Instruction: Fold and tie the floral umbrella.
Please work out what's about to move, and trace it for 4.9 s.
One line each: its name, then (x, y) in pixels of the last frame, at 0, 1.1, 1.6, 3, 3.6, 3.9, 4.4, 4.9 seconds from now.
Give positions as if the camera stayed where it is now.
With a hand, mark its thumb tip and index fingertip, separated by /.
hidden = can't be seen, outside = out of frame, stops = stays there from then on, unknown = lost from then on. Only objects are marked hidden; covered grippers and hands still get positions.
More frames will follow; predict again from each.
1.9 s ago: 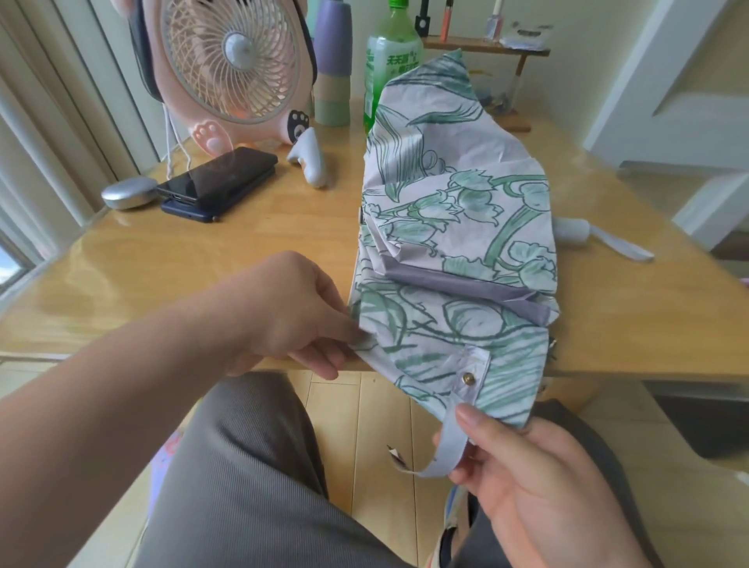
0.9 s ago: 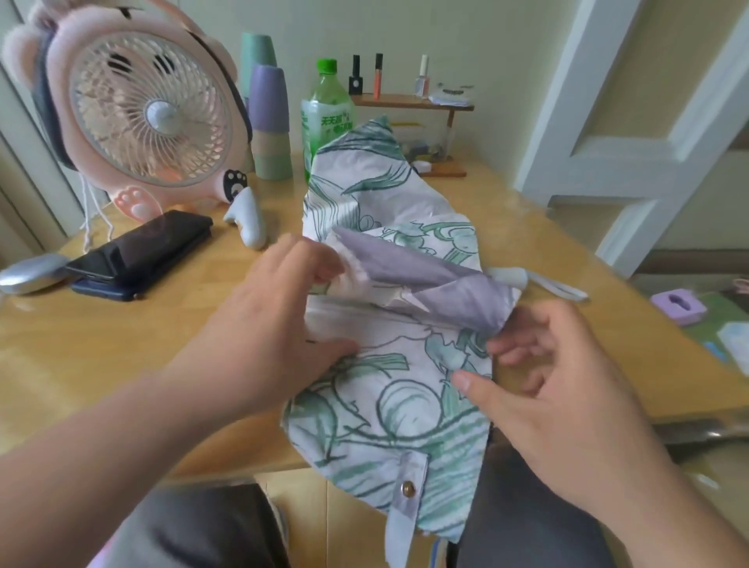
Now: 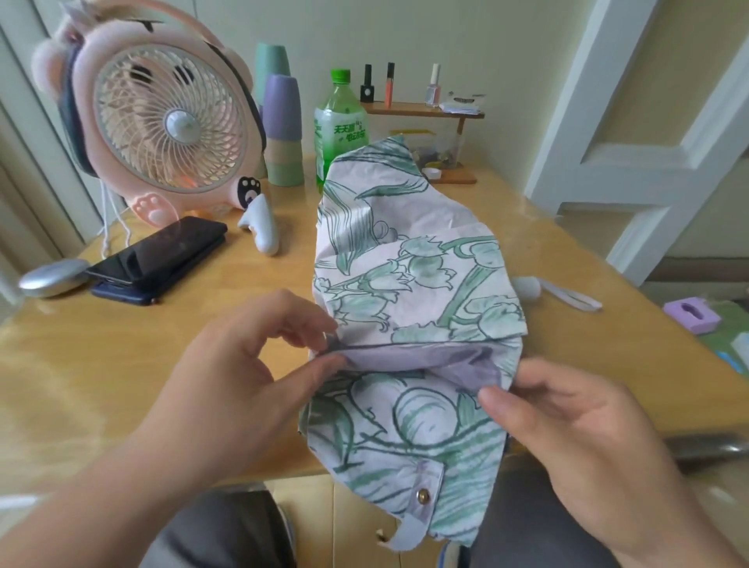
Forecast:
white and green floral umbrella: (415, 299) (409, 313) (410, 305) (412, 273) (420, 271) (417, 269) (415, 271) (410, 268)
left hand: (349, 360)/(326, 336) (348, 414)/(357, 397) (371, 296)/(329, 265) (341, 315)/(375, 302) (371, 312)/(388, 308) (368, 308)/(381, 311) (380, 312)/(359, 326) (383, 351)/(412, 330)
right hand: (491, 396)/(476, 390) (475, 457)/(484, 438) (457, 297)/(474, 246) (488, 322)/(498, 288) (511, 317)/(501, 298) (511, 316)/(499, 303) (499, 338)/(489, 331) (416, 343)/(404, 310)

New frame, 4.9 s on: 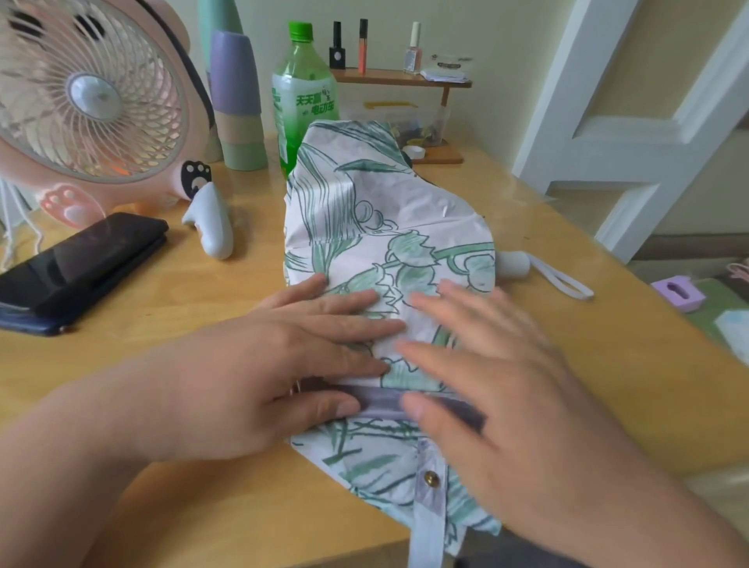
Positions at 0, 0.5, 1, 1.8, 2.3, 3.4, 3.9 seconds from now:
white and green floral umbrella: (392, 283) (389, 280) (393, 280) (396, 261) (379, 265) (393, 310) (394, 304)
left hand: (359, 396)/(396, 360) (342, 368)/(355, 349) (336, 233)/(304, 208) (351, 257)/(315, 158) (303, 206)/(315, 158) (328, 326)/(304, 270) (338, 336)/(323, 265)
right hand: (402, 391)/(386, 338) (470, 370)/(455, 371) (434, 204)/(446, 172) (482, 215)/(494, 109) (517, 246)/(483, 213) (518, 330)/(492, 286) (488, 341)/(501, 244)

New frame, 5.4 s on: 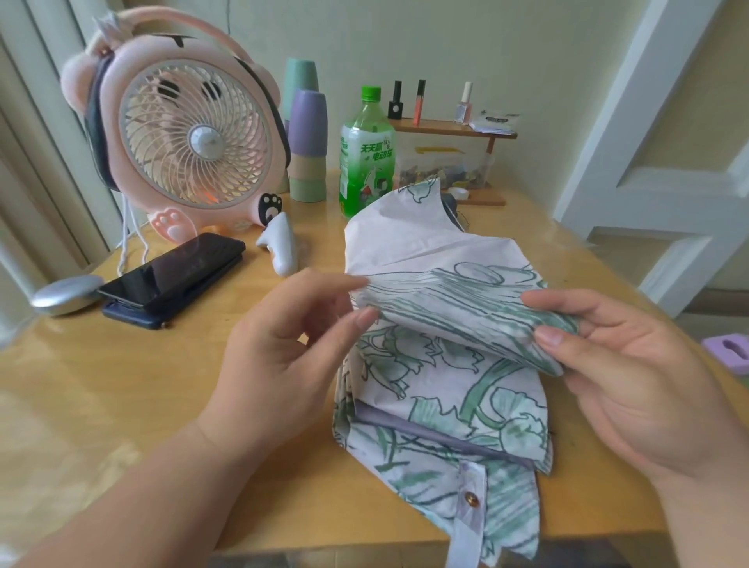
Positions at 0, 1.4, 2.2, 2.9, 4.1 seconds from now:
left hand: (371, 312)/(366, 293) (376, 355)/(362, 301) (409, 336)/(398, 320) (389, 442)/(388, 371) (377, 345)/(405, 322)
right hand: (562, 336)/(520, 296) (561, 362)/(524, 322) (518, 392)/(514, 402) (456, 416)/(432, 401) (509, 382)/(511, 360)

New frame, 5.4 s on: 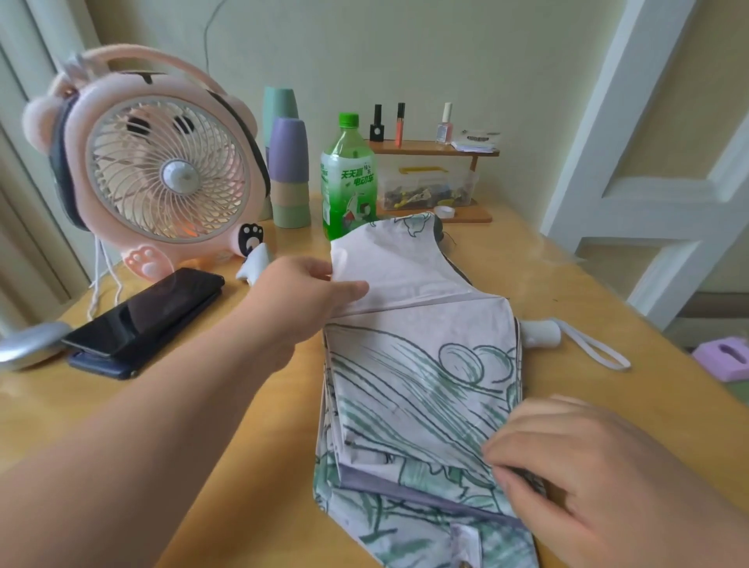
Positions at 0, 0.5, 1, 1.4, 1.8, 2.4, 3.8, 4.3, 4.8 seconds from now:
white and green floral umbrella: (424, 357) (424, 355) (425, 348) (432, 371) (428, 378) (413, 368) (414, 372) (420, 368) (430, 370)
left hand: (374, 278)/(351, 274) (383, 262)/(383, 253) (379, 226)/(350, 235) (370, 406)/(361, 409) (351, 368)/(362, 310) (328, 307)/(307, 295) (360, 382)/(347, 390) (368, 393)/(313, 428) (443, 333)/(442, 281)
right hand: (494, 466)/(505, 489) (506, 259)/(508, 240) (475, 162)/(474, 103) (521, 492)/(505, 395) (508, 324)/(504, 295) (538, 359)/(525, 315) (543, 381)/(518, 343) (496, 420)/(502, 411) (492, 447)/(489, 420)

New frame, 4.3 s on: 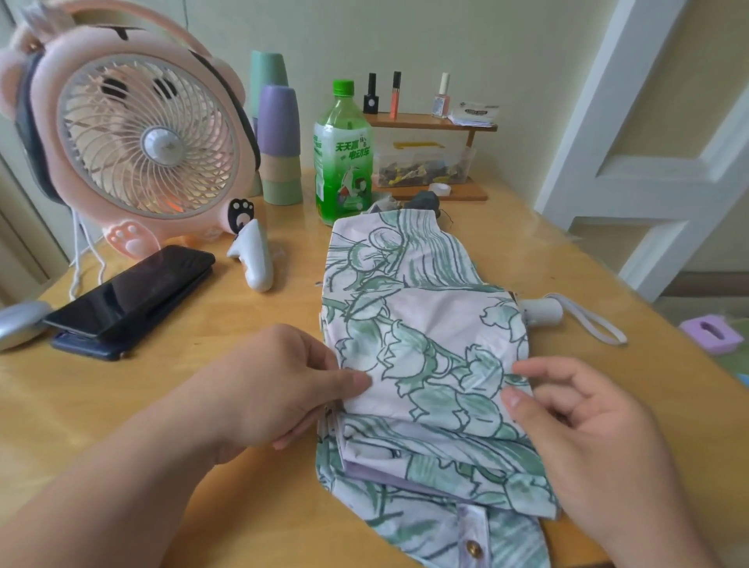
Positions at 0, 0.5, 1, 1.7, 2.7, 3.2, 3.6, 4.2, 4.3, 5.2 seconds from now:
white and green floral umbrella: (424, 345) (433, 347) (446, 341) (429, 339) (427, 347) (428, 364) (431, 363) (433, 367) stops
left hand: (371, 371)/(315, 407) (449, 309)/(446, 256) (467, 358)/(445, 289) (450, 402)/(403, 287) (404, 418)/(411, 408) (373, 335)/(347, 352) (387, 374)/(363, 397) (379, 416)/(374, 418) (385, 439)/(366, 430) (361, 414)/(350, 420)
right hand: (500, 397)/(507, 387) (494, 423)/(493, 397) (456, 317)/(465, 248) (440, 351)/(467, 277) (511, 313)/(499, 252) (512, 388)/(504, 367) (515, 381)/(520, 370) (502, 417)/(488, 403) (508, 417)/(493, 407) (509, 420)/(503, 423)

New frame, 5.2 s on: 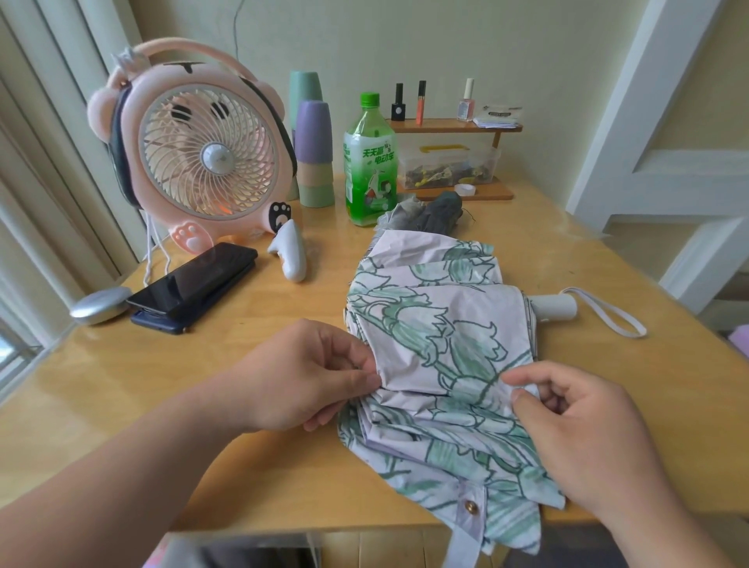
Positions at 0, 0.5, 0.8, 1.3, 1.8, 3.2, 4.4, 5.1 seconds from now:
white and green floral umbrella: (442, 345) (440, 348) (441, 349) (446, 348) (445, 346) (436, 335) (435, 325) (441, 334)
left hand: (375, 379)/(366, 385) (341, 357)/(344, 364) (450, 369)/(474, 301) (410, 419)/(455, 328) (442, 322)/(406, 335) (471, 382)/(493, 370) (468, 386)/(491, 373) (352, 222)/(352, 226)
right hand: (510, 394)/(501, 392) (514, 397)/(498, 393) (515, 399)/(499, 391) (476, 325)/(491, 254) (455, 384)/(460, 389) (513, 209)/(528, 210) (484, 185)/(484, 150) (491, 188)/(490, 162)

